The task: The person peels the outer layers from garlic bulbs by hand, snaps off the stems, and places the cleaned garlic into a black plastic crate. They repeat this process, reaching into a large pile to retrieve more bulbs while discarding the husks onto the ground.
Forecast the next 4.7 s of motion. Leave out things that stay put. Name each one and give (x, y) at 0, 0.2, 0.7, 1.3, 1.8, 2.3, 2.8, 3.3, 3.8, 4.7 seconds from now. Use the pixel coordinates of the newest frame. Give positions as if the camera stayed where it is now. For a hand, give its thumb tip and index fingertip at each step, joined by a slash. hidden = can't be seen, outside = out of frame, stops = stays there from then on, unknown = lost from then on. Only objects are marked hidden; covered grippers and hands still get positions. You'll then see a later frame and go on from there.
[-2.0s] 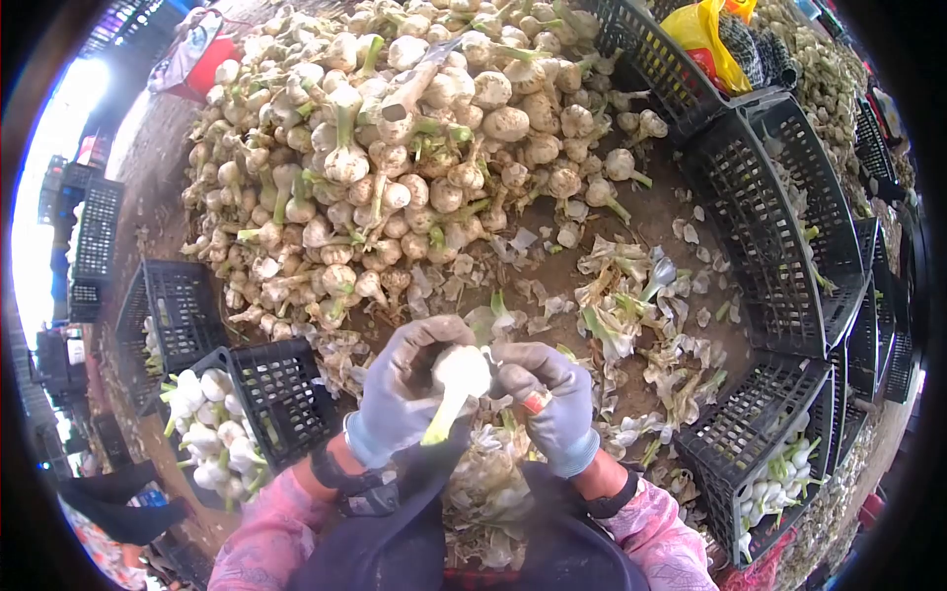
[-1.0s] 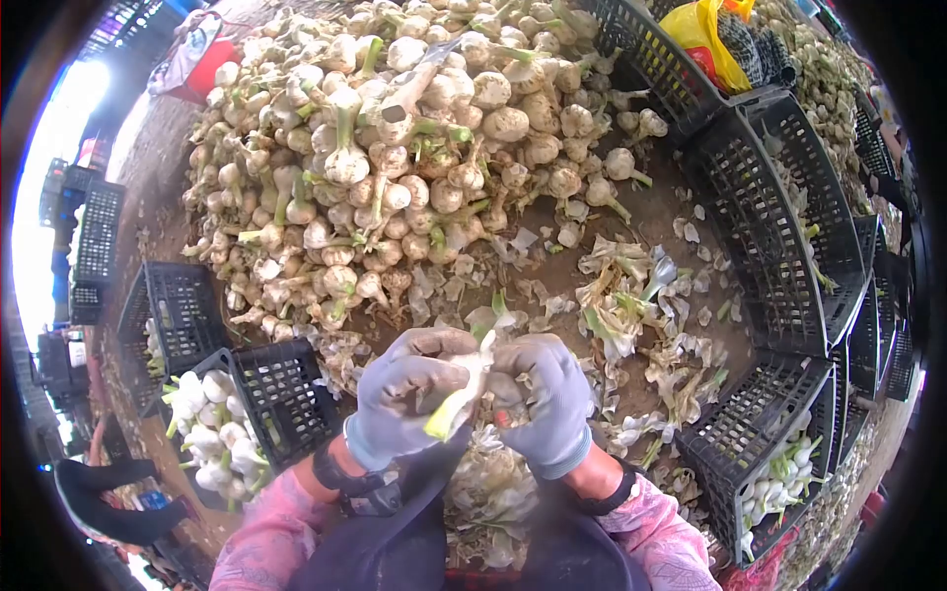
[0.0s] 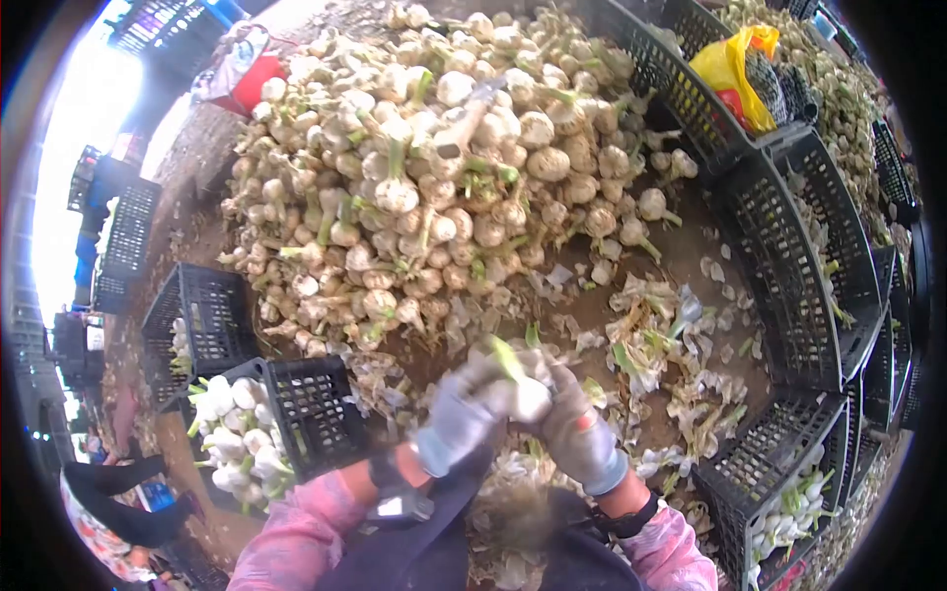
white garlic bulb with long pale stem: (527, 396) (660, 415) hidden hidden hidden hidden hidden hidden hidden hidden
large garlic bulb with thick green stem: (395, 192) (395, 192) (464, 292) (541, 414) (541, 416) (539, 474) (542, 416) (622, 375) (581, 402) (584, 393)
small orange-handled knife: (584, 421) (598, 421) (630, 420) (581, 436) (592, 439) (586, 445) (580, 450) (669, 403) (627, 435) (641, 404)
left hand: (511, 385)/(525, 365) (440, 263)/(416, 234) (492, 315)/(463, 265) (559, 444)/(546, 372) (569, 453)/(548, 371) (531, 497)/(569, 456) (531, 400)/(542, 379) (538, 491)/(551, 468) (551, 434)/(581, 399) (521, 451)/(529, 439)
right hand: (576, 383)/(537, 360) (701, 391)/(673, 380) (608, 388)/(596, 363) (557, 414)/(555, 378) (562, 421)/(556, 391) (555, 415)/(539, 388) (559, 420)/(553, 403) (667, 370)/(655, 360) (618, 399)/(610, 383) (628, 379)/(598, 380)

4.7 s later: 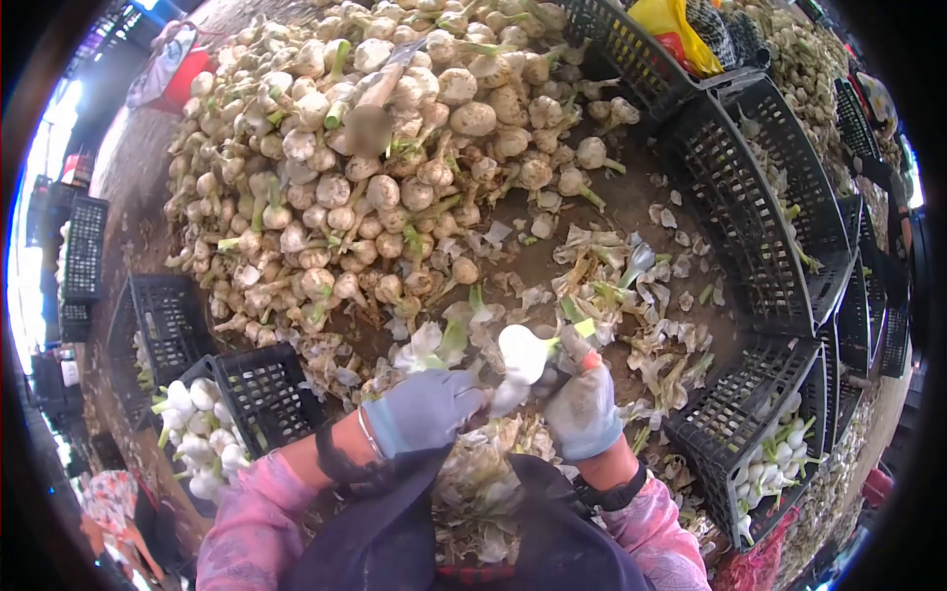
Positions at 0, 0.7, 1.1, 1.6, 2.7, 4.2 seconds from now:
large garlic bulb with thick green stem: (524, 352) (472, 355) (247, 377) hidden hidden hidden
garlic bulb with pale green stem: hidden hidden hidden (355, 397) (451, 368) (464, 374)
small orange-handled knife: (589, 359) (538, 367) hidden hidden (500, 382) hidden
left hand: (469, 419)/(474, 406) (412, 423)/(395, 319) (223, 383)/(257, 366) (338, 424)/(317, 383) (480, 404)/(458, 324) (476, 397)/(478, 327)
right hand: (570, 333)/(538, 337) (521, 343)/(489, 340) (419, 381)/(392, 352) (498, 507)/(470, 493) (478, 358)/(469, 339) (485, 420)/(476, 360)

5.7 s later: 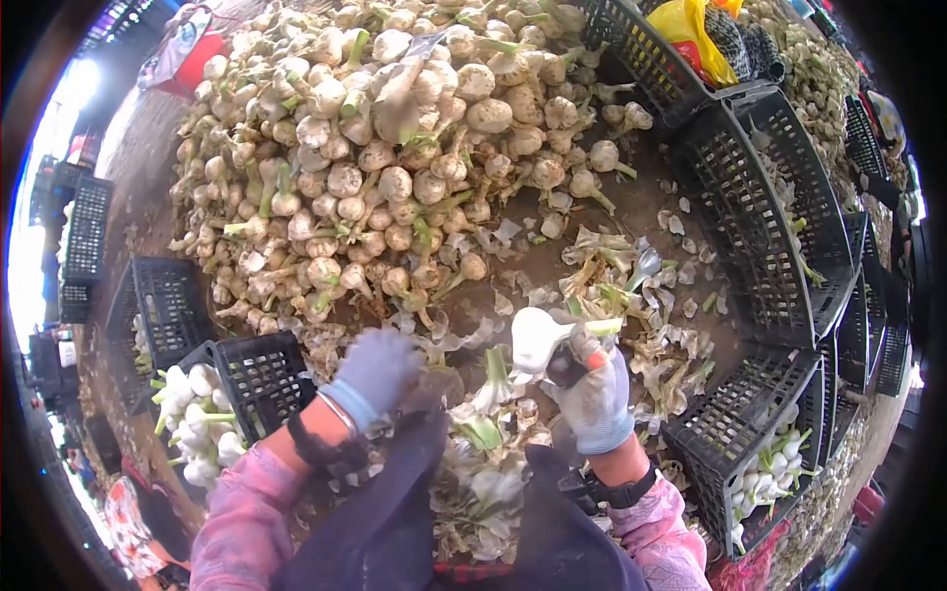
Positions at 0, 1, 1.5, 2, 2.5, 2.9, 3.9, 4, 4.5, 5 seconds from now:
garlic bulb with pale green stem: (537, 338) (471, 332) (141, 437) hidden hidden hidden hidden hidden hidden hidden
small garlic bulb with thin dry stem: (472, 266) (472, 266) (458, 302) (444, 341) (443, 349) (451, 357) (469, 362) (464, 375) (535, 339) (823, 179)
small orange-handled knife: (595, 359) (526, 353) (490, 359) (447, 365) (478, 370) (476, 378) (525, 339) (528, 336) (596, 359) hidden
left hand: (407, 384)/(415, 362) (341, 324)/(360, 340) (136, 425)/(128, 416) (419, 382)/(392, 306) (436, 374)/(416, 309) (442, 374)/(426, 307) (459, 374)/(469, 331) (452, 383)/(457, 344) (485, 371)/(481, 317) (329, 299)/(296, 270)
right hand: (579, 327)/(558, 318) (516, 322)/(496, 340) (465, 300)/(435, 264) (424, 339)/(409, 338) (450, 347)/(439, 349) (461, 367)/(449, 337) (506, 334)/(505, 308) (515, 332)/(523, 303) (593, 339)/(552, 308) (732, 260)/(708, 239)

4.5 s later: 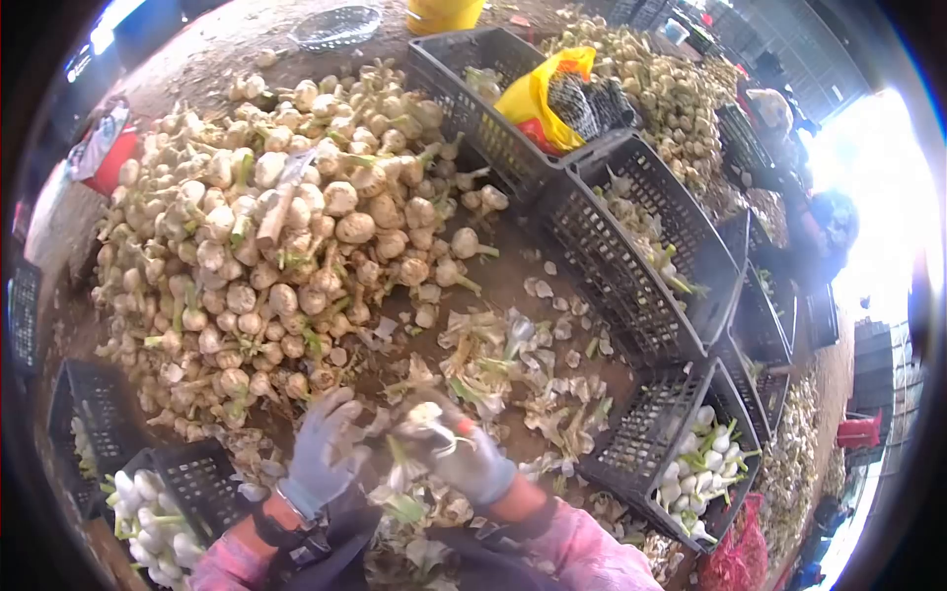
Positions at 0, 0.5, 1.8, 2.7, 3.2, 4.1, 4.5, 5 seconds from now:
small garlic bulb with thin dry stem: (423, 418) (657, 214) hidden hidden hidden hidden hidden hidden
large garlic bulb with green stem: hidden hidden (345, 424) (359, 451) (366, 456) (381, 452) (379, 445) (407, 420)
small orange-handled knife: (463, 427) hidden (397, 443) (408, 469) (416, 451) (427, 471) (432, 470) (466, 433)
left hand: (368, 451)/(359, 409) (244, 404)/(211, 379) (367, 451)/(344, 400) (345, 454)/(372, 425) (365, 483)/(373, 431) (362, 473)/(372, 451) (355, 470)/(354, 449) (359, 472)/(360, 455)
right hand: (453, 412)/(419, 393) (565, 321)/(537, 311) (373, 425)/(362, 404) (374, 460)/(370, 431) (385, 435)/(384, 431) (400, 457)/(389, 434) (404, 455)/(392, 437) (448, 410)/(432, 396)

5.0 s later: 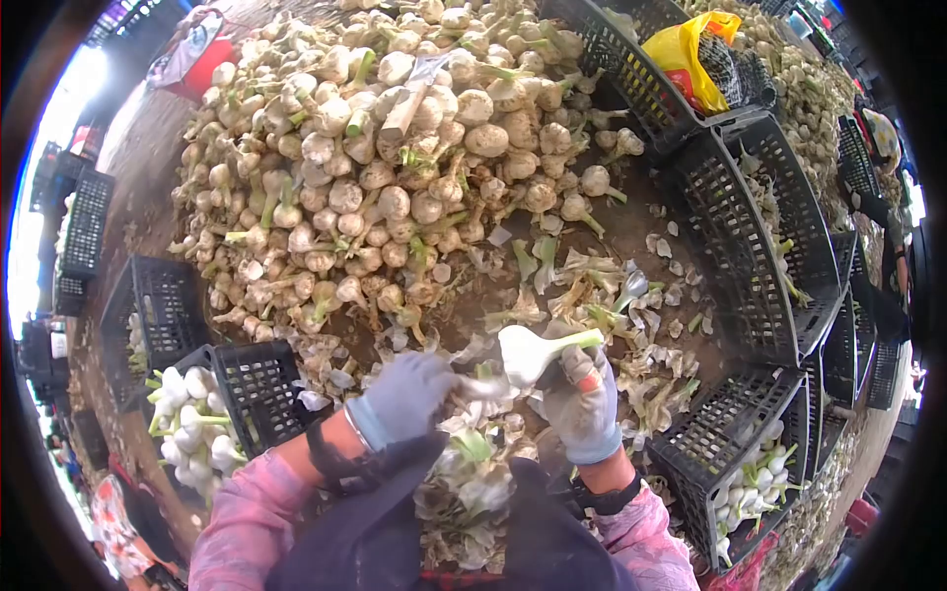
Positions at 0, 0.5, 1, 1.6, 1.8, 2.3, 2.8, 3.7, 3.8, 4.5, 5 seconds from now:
large garlic bulb with green stem: (525, 355) (595, 355) (507, 378) (513, 377) (508, 364) (486, 378) (408, 377) hidden hidden hidden hidden
medium garlic bulb with short green stem: hidden hidden hidden hidden hidden hidden hidden (383, 346) (379, 348) (437, 366) (441, 360)
small orange-handled knife: (586, 383) (572, 391) (558, 398) (569, 398) (555, 410) (539, 415) (468, 434) (443, 367) (466, 364) (491, 390) (473, 393)
left hand: (447, 403)/(454, 385) (392, 353)/(382, 338) (494, 402)/(496, 354) (476, 385)/(477, 375) (456, 365)/(448, 365) (462, 354)/(456, 359) (413, 351)/(420, 323) (399, 363)/(383, 313) (406, 374)/(378, 315) (455, 385)/(451, 338) (457, 378)/(427, 324)
right hand: (573, 353)/(558, 334) (625, 360)/(617, 356) (541, 366)/(528, 351) (554, 365)/(541, 352) (537, 374)/(537, 357) (530, 379)/(522, 361) (436, 413)/(436, 362) (420, 344)/(394, 334) (441, 347)/(421, 330) (466, 368)/(470, 361) (466, 361)/(467, 347)

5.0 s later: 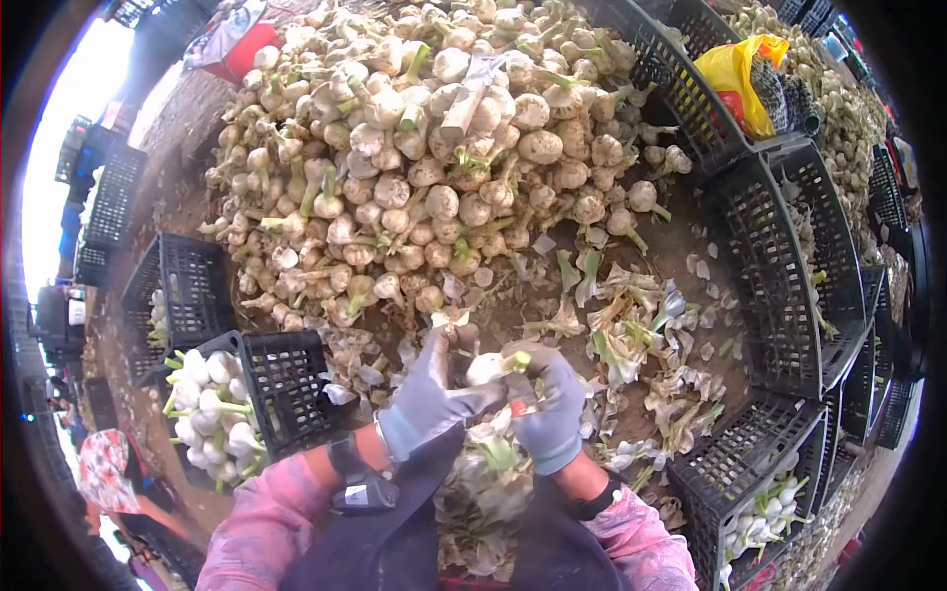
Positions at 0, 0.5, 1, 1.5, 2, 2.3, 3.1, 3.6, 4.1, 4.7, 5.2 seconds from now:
medium garlic bulb with short green stem: (487, 371) (499, 398) (515, 391) (525, 373) (532, 370) (556, 358) (718, 407) hidden hidden hidden hidden
small tan garlic bulb with stem: hidden hidden hidden hidden hidden hidden hidden hidden (500, 352) (509, 373) (501, 389)
small orange-handled knife: (518, 406) (554, 369) (559, 424) (576, 421) (590, 404) (608, 384) (556, 403) (527, 411) (519, 398) (545, 397) (543, 420)
left hand: (503, 390)/(473, 332) (491, 424)/(500, 347) (493, 419)/(506, 369) (478, 388)/(483, 360) (484, 420)/(496, 399) (395, 352)/(393, 340) (420, 325)/(416, 294) (433, 310)/(425, 296) (496, 335)/(500, 329) (522, 398)/(515, 333) (503, 383)/(527, 364)
right hand: (513, 373)/(516, 360) (544, 351)/(539, 337) (530, 399)/(530, 377) (551, 399)/(544, 368) (571, 367)/(559, 350) (600, 356)/(592, 352) (727, 416)/(720, 397) (517, 400)/(514, 389) (494, 384)/(507, 342) (532, 373)/(512, 381) (525, 396)/(525, 381)

